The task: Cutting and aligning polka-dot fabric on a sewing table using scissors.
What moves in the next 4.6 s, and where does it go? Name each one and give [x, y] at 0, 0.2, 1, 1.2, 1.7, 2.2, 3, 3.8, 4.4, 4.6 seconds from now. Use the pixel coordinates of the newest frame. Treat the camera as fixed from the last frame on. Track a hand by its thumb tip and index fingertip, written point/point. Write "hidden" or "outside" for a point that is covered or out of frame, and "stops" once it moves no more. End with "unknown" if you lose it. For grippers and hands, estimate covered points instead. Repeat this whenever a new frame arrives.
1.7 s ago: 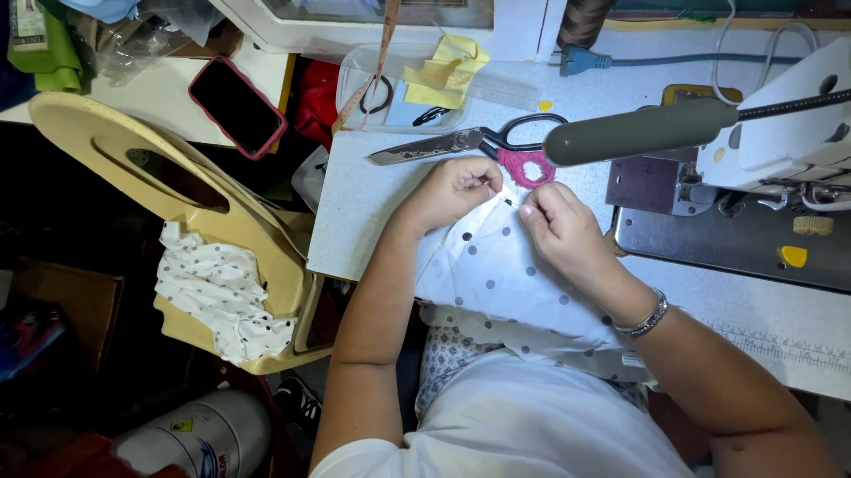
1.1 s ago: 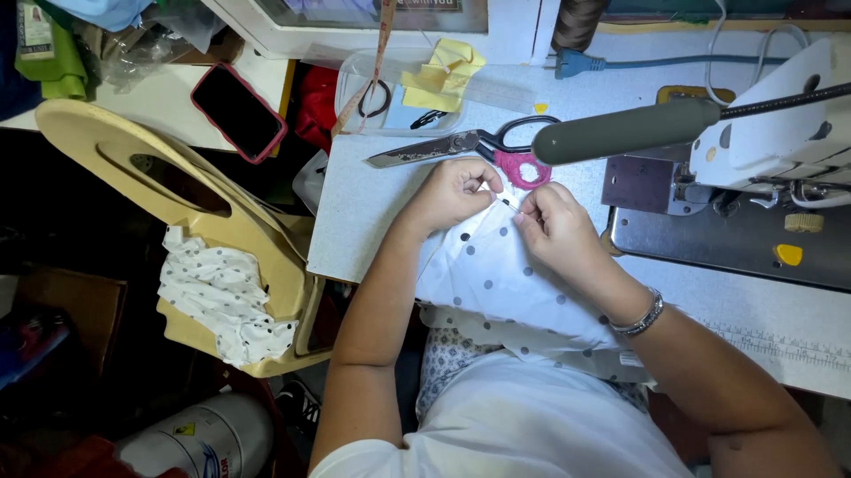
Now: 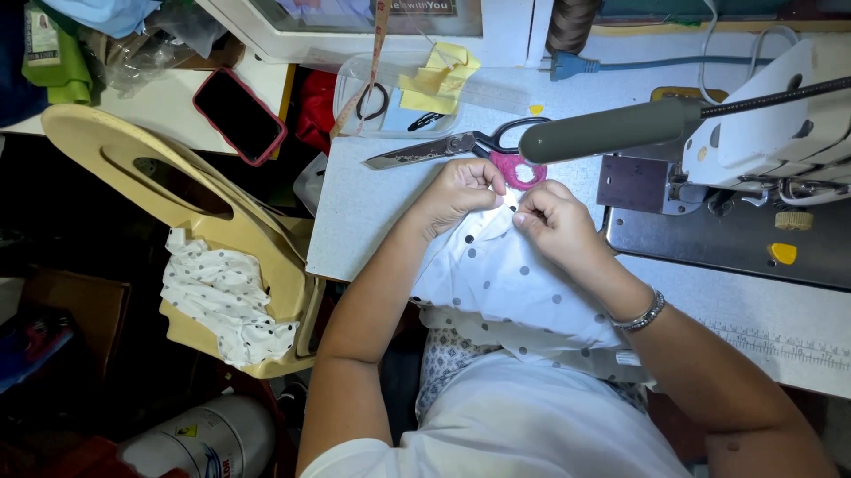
white polka-dot fabric garment: [505, 279] [505, 279] [506, 281] [506, 281] [505, 280] [505, 280] [514, 281] [547, 295] [546, 292] [530, 291]
left hand: [502, 204]/[506, 187] [506, 205]/[506, 188] [496, 200]/[506, 184] [498, 204]/[506, 187] [492, 195]/[499, 175] [499, 202]/[505, 176] [465, 191]/[469, 170] [496, 250]/[480, 202] [465, 253]/[444, 208] [461, 253]/[439, 208]
right hand: [519, 213]/[522, 217] [517, 215]/[525, 219] [512, 209]/[521, 217] [510, 211]/[517, 220] [512, 211]/[517, 215] [514, 208]/[520, 215] [521, 223]/[516, 214] [643, 295]/[639, 260] [658, 257]/[666, 267] [624, 261]/[621, 238]

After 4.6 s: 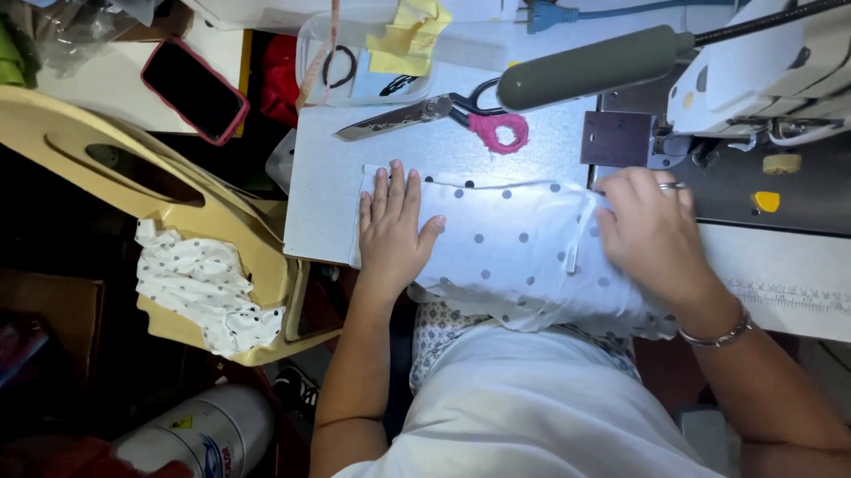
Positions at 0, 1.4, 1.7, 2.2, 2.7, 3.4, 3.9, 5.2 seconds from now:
white polka-dot fabric garment: [512, 250] [506, 252] [507, 252] [506, 252] [504, 255] [487, 253] stops
left hand: [440, 216]/[414, 171] [440, 216]/[426, 185] [440, 216]/[426, 184] [440, 216]/[418, 180] [438, 216]/[422, 178] [421, 216]/[405, 179] [421, 216]/[406, 180] [418, 219]/[396, 175]
right hand: [605, 212]/[600, 189] [560, 200]/[557, 187] [562, 199]/[557, 189] [564, 198]/[557, 200] [560, 200]/[557, 210] [556, 224]/[544, 218] [551, 261]/[545, 228] [551, 265]/[552, 224]

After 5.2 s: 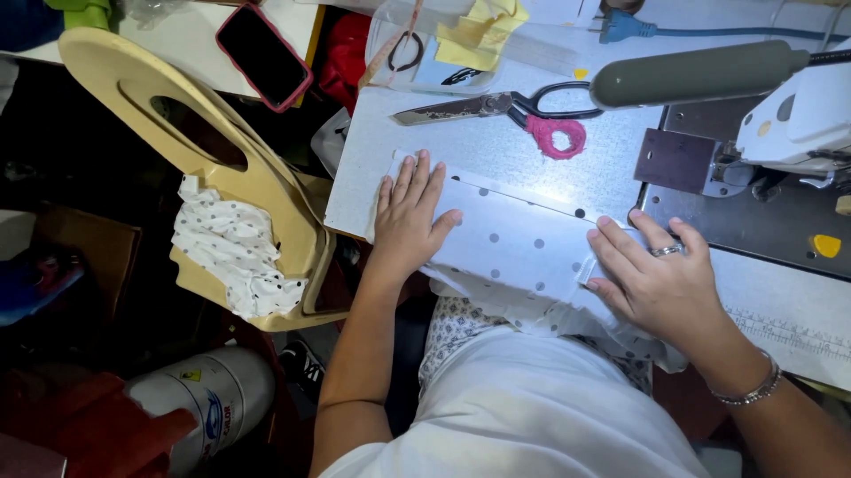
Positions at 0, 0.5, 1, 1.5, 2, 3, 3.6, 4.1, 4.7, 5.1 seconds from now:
white polka-dot fabric garment: [521, 252] [523, 254] [530, 256] [537, 257] [543, 260] [550, 263] [550, 260] [547, 255] [530, 252] [530, 252]
left hand: [458, 211]/[442, 165] [491, 213]/[474, 168] [587, 267]/[588, 217] [587, 268]/[595, 222] [589, 262]/[595, 222] [590, 266]/[598, 225] [590, 265]/[600, 224] [589, 265]/[599, 222] [583, 258]/[582, 217] [584, 258]/[580, 217]
right hand: [587, 276]/[594, 235] [587, 275]/[593, 237] [611, 260]/[610, 228] [647, 236]/[632, 234] outside outside outside [686, 231]/[663, 230] [613, 211]/[606, 217] [612, 210]/[604, 217]

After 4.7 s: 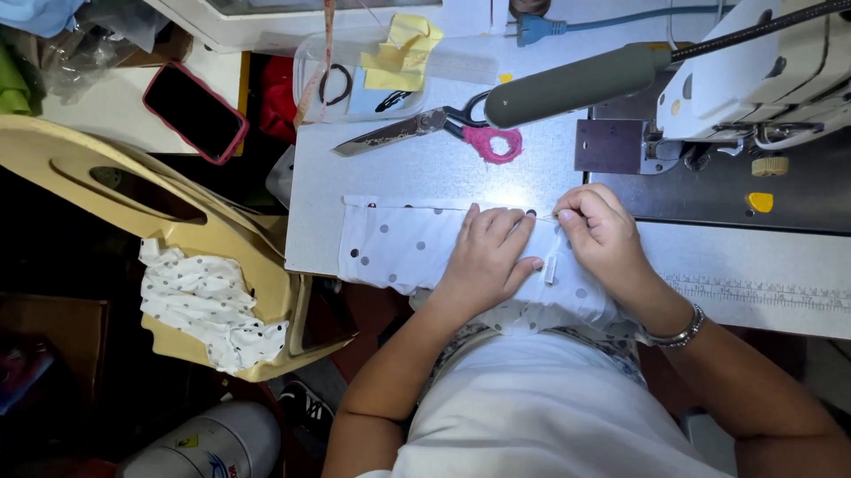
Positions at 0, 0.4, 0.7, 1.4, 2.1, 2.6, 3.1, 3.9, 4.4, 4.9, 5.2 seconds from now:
left hand: [543, 258]/[535, 217] [543, 258]/[533, 218] [544, 258]/[534, 218] [542, 258]/[532, 221] [543, 257]/[532, 221] [542, 255]/[534, 221] [542, 255]/[534, 222] [528, 245]/[531, 218] [515, 222]/[524, 196] stops
right hand: [563, 207]/[557, 214] [561, 206]/[555, 214] [559, 207]/[554, 215] [565, 214]/[563, 222] [563, 218]/[559, 223] [560, 217]/[555, 222] [555, 216]/[551, 220] [551, 215]/[550, 221] [553, 214]/[550, 221] [553, 222]/[552, 228] [554, 222]/[553, 226]

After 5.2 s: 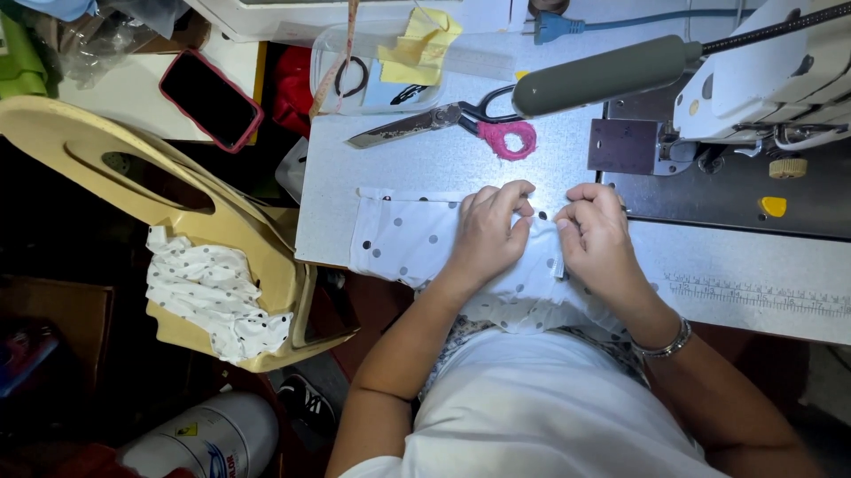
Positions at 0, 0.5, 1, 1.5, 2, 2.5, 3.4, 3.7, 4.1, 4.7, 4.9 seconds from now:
white polka-dot fabric garment: [503, 259] [504, 259] [502, 259] [502, 259] [501, 260] [501, 261] [501, 264] [496, 268] [471, 252] [453, 252] [457, 251]
left hand: [522, 223]/[532, 192] [524, 222]/[535, 194] [522, 222]/[533, 193] [522, 223]/[532, 191] [522, 229]/[535, 194] [520, 230]/[534, 195] [426, 228]/[416, 199] [416, 239]/[393, 203] [380, 215]/[356, 181] [353, 200]/[335, 168] [390, 202]/[361, 166]
right hand: [562, 221]/[561, 225] [560, 227]/[558, 231] [560, 225]/[561, 228] [555, 223]/[556, 226] [547, 226]/[550, 229] [543, 230]/[546, 227] [568, 228]/[564, 221] [570, 225]/[557, 233] [529, 205]/[519, 204] [600, 258]/[598, 251] [638, 346]/[635, 346]

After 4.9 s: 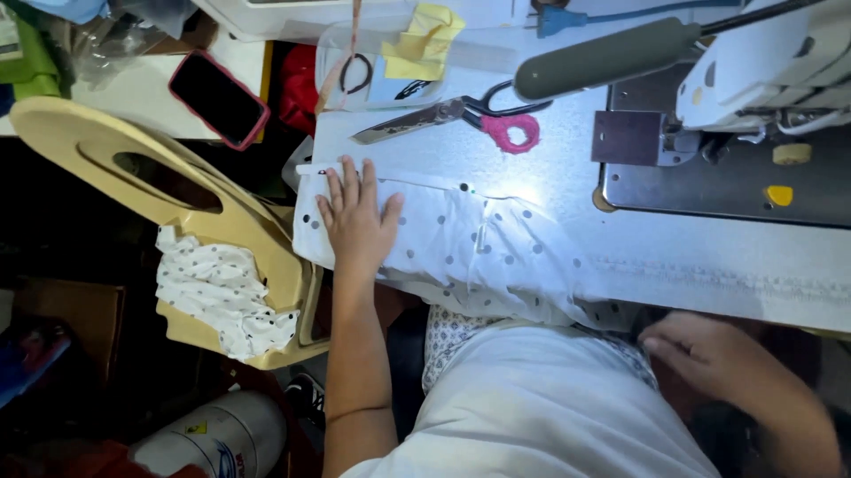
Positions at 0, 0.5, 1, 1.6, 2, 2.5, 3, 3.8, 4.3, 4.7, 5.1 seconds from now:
white polka-dot fabric garment: [463, 243] [452, 251] [446, 247] [449, 252] [462, 261] [562, 249] [528, 246] [577, 250] [546, 245] [536, 244] [533, 250]
left hand: [397, 195]/[367, 160] [382, 188]/[349, 156] [372, 182]/[332, 153] [370, 188]/[344, 156] [360, 182]/[340, 152] [340, 179]/[314, 148] [309, 184]/[306, 170] [379, 201]/[346, 168] [364, 206]/[338, 171] [379, 208]/[359, 174] [382, 201]/[360, 173]
right hand: [646, 336]/[643, 337] [603, 333]/[596, 335] [606, 317]/[631, 328] [616, 284]/[622, 288] [663, 370]/[648, 342] [824, 222]/[849, 214] [713, 271]/[781, 235] unknown

